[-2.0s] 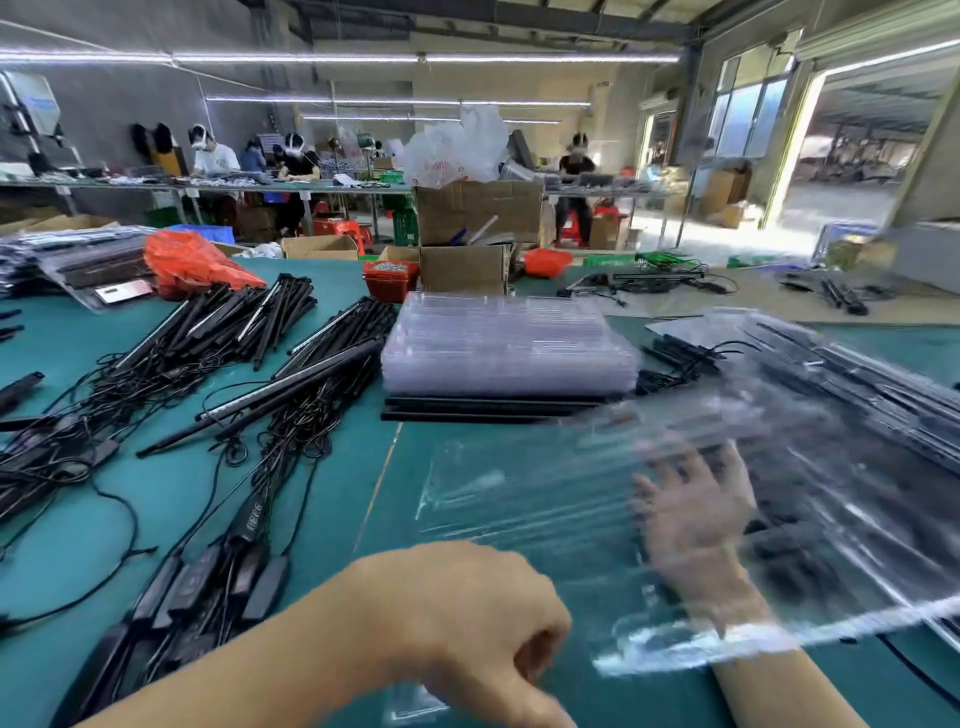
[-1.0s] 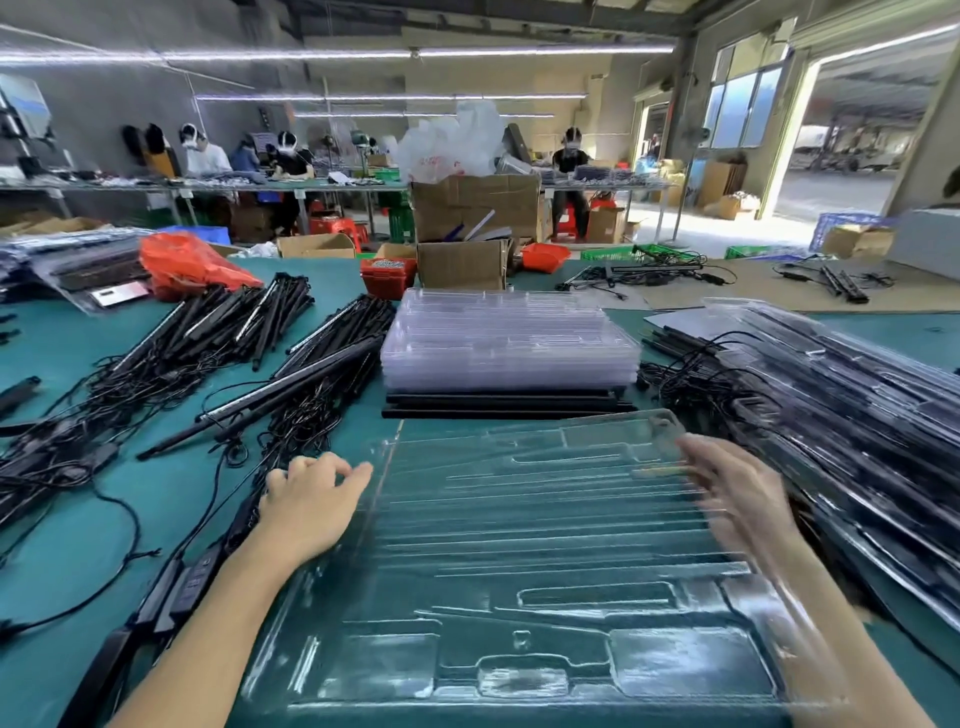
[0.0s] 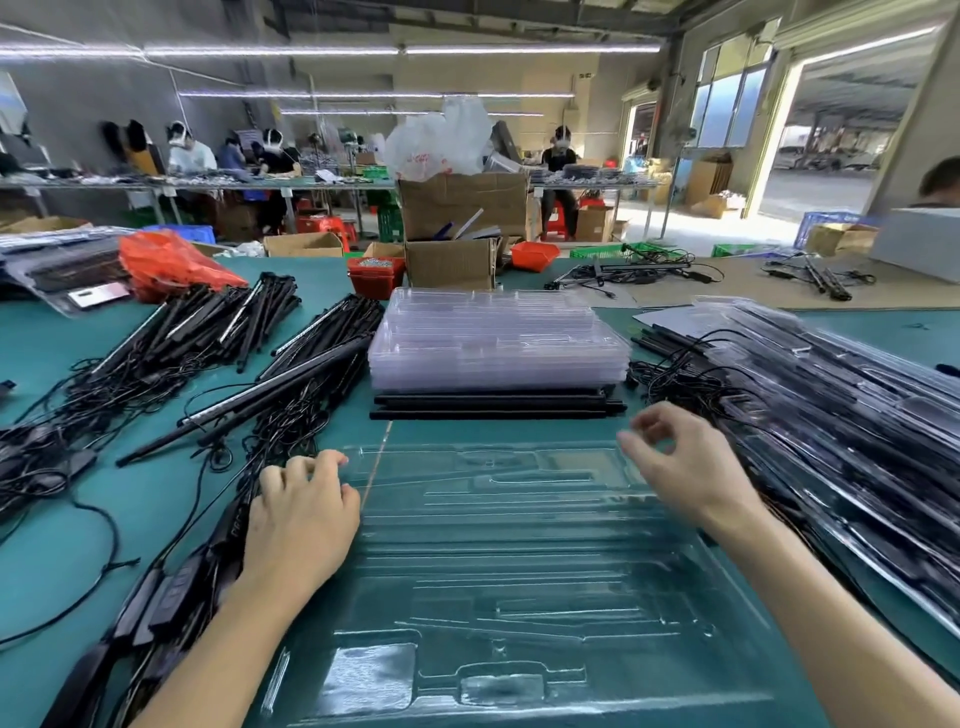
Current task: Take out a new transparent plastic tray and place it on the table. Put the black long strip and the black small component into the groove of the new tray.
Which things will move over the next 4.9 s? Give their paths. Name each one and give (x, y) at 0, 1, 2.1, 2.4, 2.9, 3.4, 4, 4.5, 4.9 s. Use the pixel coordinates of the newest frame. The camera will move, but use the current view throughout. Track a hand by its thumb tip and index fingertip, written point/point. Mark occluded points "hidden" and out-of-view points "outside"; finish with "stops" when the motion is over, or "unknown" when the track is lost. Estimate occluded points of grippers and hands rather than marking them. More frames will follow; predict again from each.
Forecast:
black rod: (498, 405) (498, 405) (508, 412) (486, 387) (479, 522) (508, 560) (515, 558) (503, 539) (510, 534)
small black spike: hidden hidden hidden hidden (697, 465) (699, 464) (678, 451) (565, 568) (564, 577)
left hand: (342, 474)/(339, 448) (399, 428)/(396, 402) (403, 417)/(393, 423) (388, 384)/(381, 386) (329, 485)/(334, 483) (359, 535)/(371, 524) (401, 523)/(394, 465) (417, 503)/(412, 457) (416, 503)/(411, 458)
right hand: (618, 430)/(628, 430) (631, 460)/(636, 462) (710, 479)/(696, 448) (694, 470)/(674, 450) (696, 477)/(678, 453) (696, 476)/(683, 451) (684, 464)/(671, 435) (574, 570)/(550, 551) (559, 589)/(541, 584)

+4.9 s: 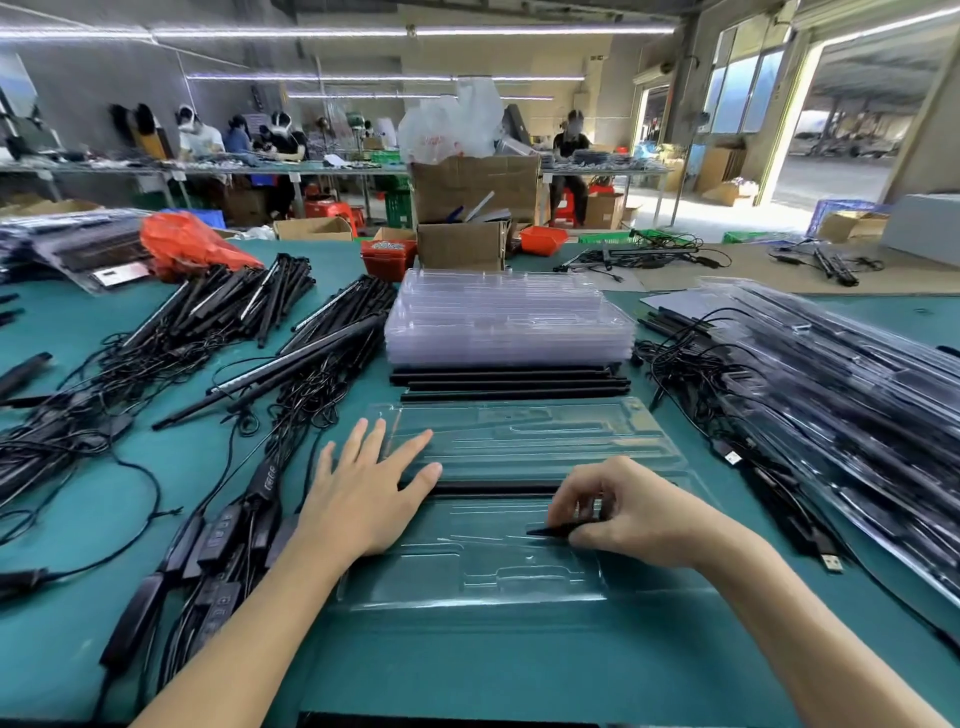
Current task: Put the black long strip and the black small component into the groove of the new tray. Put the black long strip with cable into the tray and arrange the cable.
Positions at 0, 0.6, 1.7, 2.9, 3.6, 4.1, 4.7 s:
black light bar with cable: (274, 369) (274, 369) (278, 370) (577, 381) (594, 387) (601, 397) (584, 408)
left hand: (434, 464)/(427, 424) (434, 466)/(427, 425) (297, 397)/(250, 383) (490, 400)/(516, 405) (497, 412)/(526, 417) (509, 414)/(520, 406) (451, 519)/(421, 521)
right hand: (565, 539)/(549, 533) (688, 422)/(685, 438) (685, 423)/(684, 437) (686, 424)/(684, 436) (596, 378)/(601, 378) (628, 374)/(625, 384) (632, 373)/(624, 381)

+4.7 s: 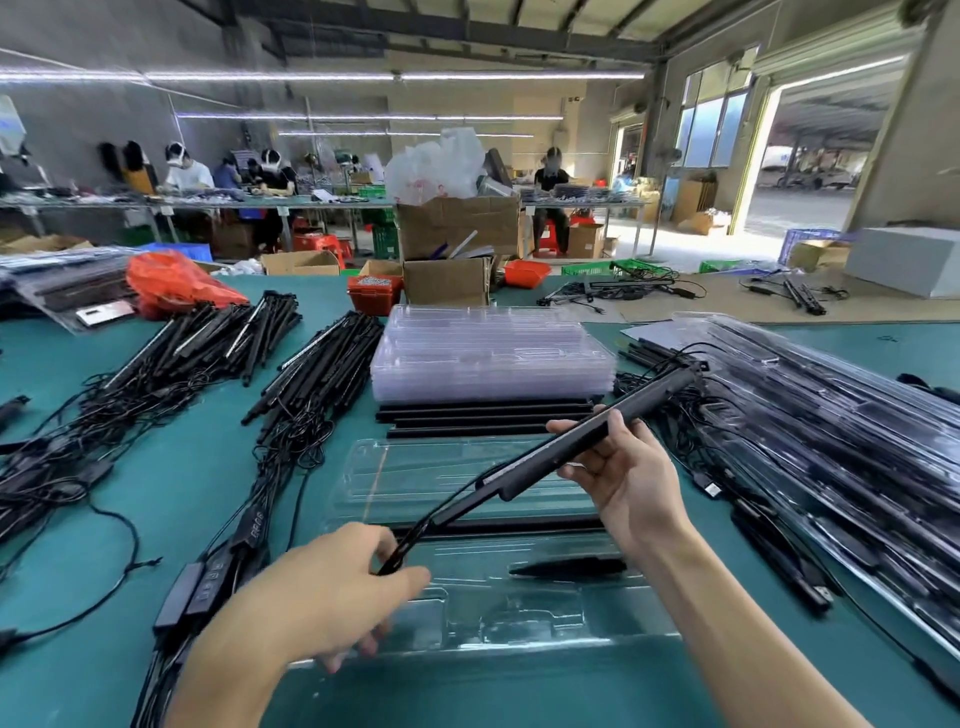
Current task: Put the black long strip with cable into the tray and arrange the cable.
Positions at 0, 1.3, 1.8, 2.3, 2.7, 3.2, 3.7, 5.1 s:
black light bar with cable: (562, 449) (595, 445) (591, 443) (611, 390) (507, 315) (405, 236) (345, 175) (480, 471)
left hand: (434, 564)/(403, 567) (534, 435)/(559, 366) (415, 394)/(432, 383) (448, 393)/(434, 398) (552, 240)/(513, 298) unknown
right hand: (608, 411)/(601, 419) (631, 434)/(646, 439) (623, 436)/(622, 439) (627, 368)/(621, 366) (484, 383)/(496, 327) (525, 431)/(510, 416) (662, 307)/(590, 359) (641, 274)/(648, 257)

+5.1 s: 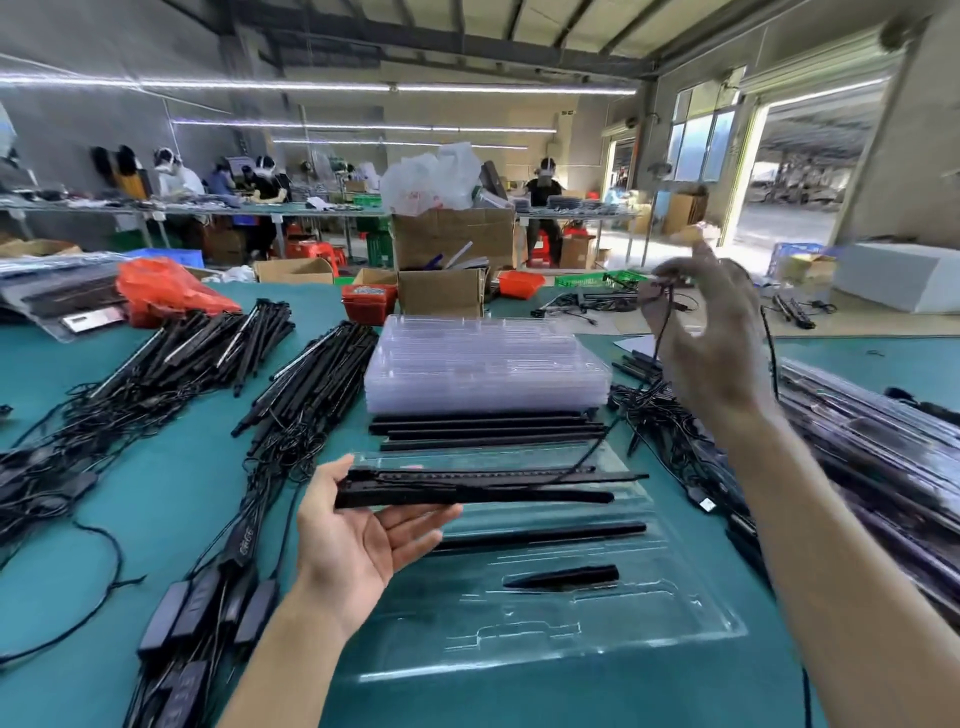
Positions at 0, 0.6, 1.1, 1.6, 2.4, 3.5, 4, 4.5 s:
black light bar with cable: (480, 486) (484, 532) (507, 557) (512, 554) (508, 565) stops
left hand: (359, 459)/(418, 479) (378, 505)/(365, 510) (437, 557)/(422, 541) (425, 558)/(412, 559) (414, 531)/(398, 482) (423, 533)/(415, 474) (423, 519)/(415, 475) (387, 519)/(384, 461)
right hand: (641, 290)/(648, 273) (662, 429)/(631, 458) (650, 424)/(623, 458) (673, 395)/(663, 432) (674, 434)/(635, 469) (649, 454)/(611, 492) stops

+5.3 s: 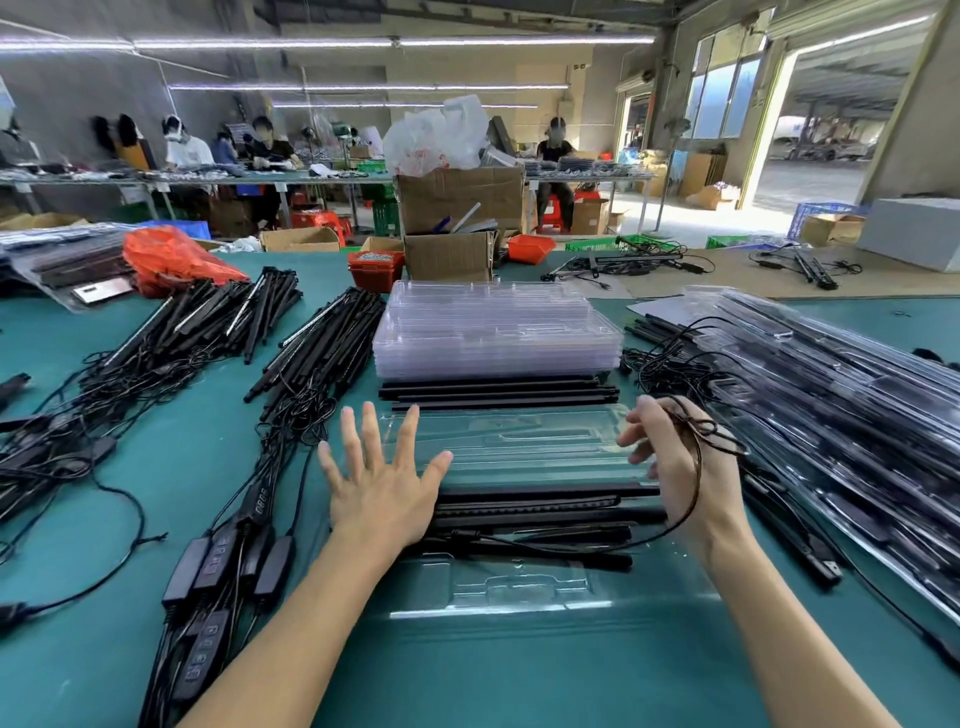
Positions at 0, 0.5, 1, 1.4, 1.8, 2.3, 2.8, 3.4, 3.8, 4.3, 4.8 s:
black light bar with cable: (521, 525) (516, 525) (510, 526) (504, 527) (496, 526) (489, 530) (503, 529) (497, 529) (502, 525) (496, 523) (515, 525)
left hand: (445, 449)/(409, 402) (439, 447)/(409, 433) (410, 435)/(405, 446) (458, 450)/(448, 478) (614, 566)/(539, 528) (658, 517)/(627, 535) (557, 468)/(541, 479) (503, 419)/(504, 391) (549, 579)/(546, 553) (544, 629)/(522, 623) (536, 434)/(532, 379)
right hand: (635, 395)/(624, 426) (581, 496)/(699, 547) (570, 275)/(547, 307) (574, 330)/(561, 333) (570, 321)/(564, 331) (570, 279)/(552, 306) (638, 339)/(631, 369) (640, 382)/(652, 392) (643, 391)/(648, 415) (637, 391)/(657, 385) (563, 446)/(574, 445)

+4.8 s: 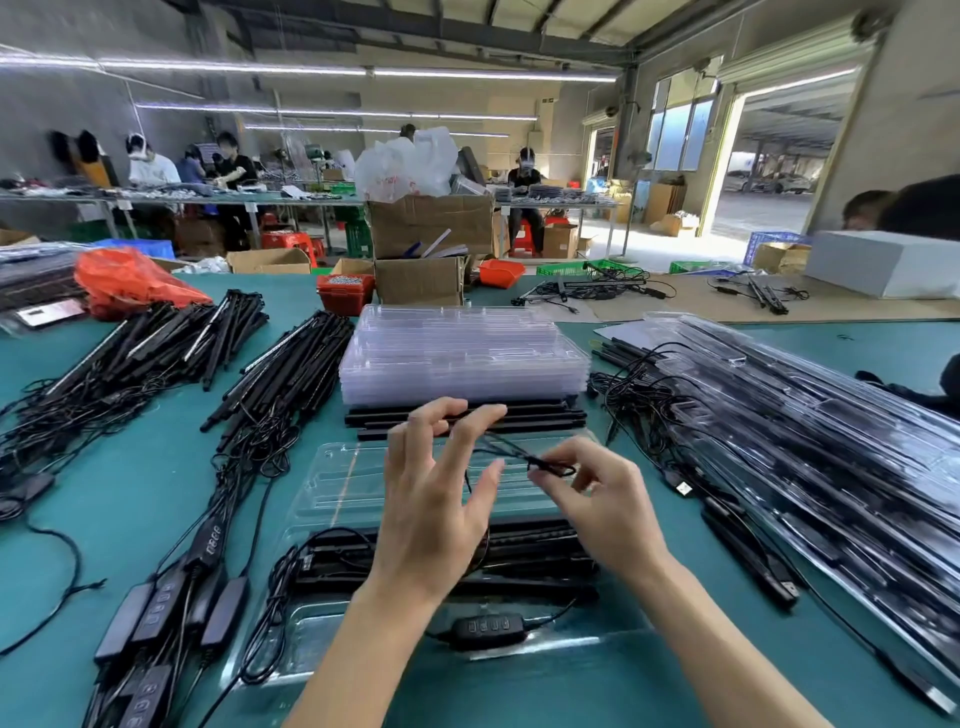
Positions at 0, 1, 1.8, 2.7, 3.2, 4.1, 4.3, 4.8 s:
left hand: (500, 464)/(496, 410) (488, 522)/(482, 518) (476, 525)/(468, 479) (484, 521)/(446, 456) (483, 520)/(447, 463) (484, 518)/(446, 469) (482, 513)/(448, 471) (398, 511)/(371, 473)
right hand: (529, 474)/(539, 474) (537, 520)/(560, 526) (656, 434)/(636, 438) (649, 455)/(623, 451) (585, 488)/(589, 528) (565, 616)/(597, 560) (562, 618)/(600, 565) (561, 618)/(608, 576)

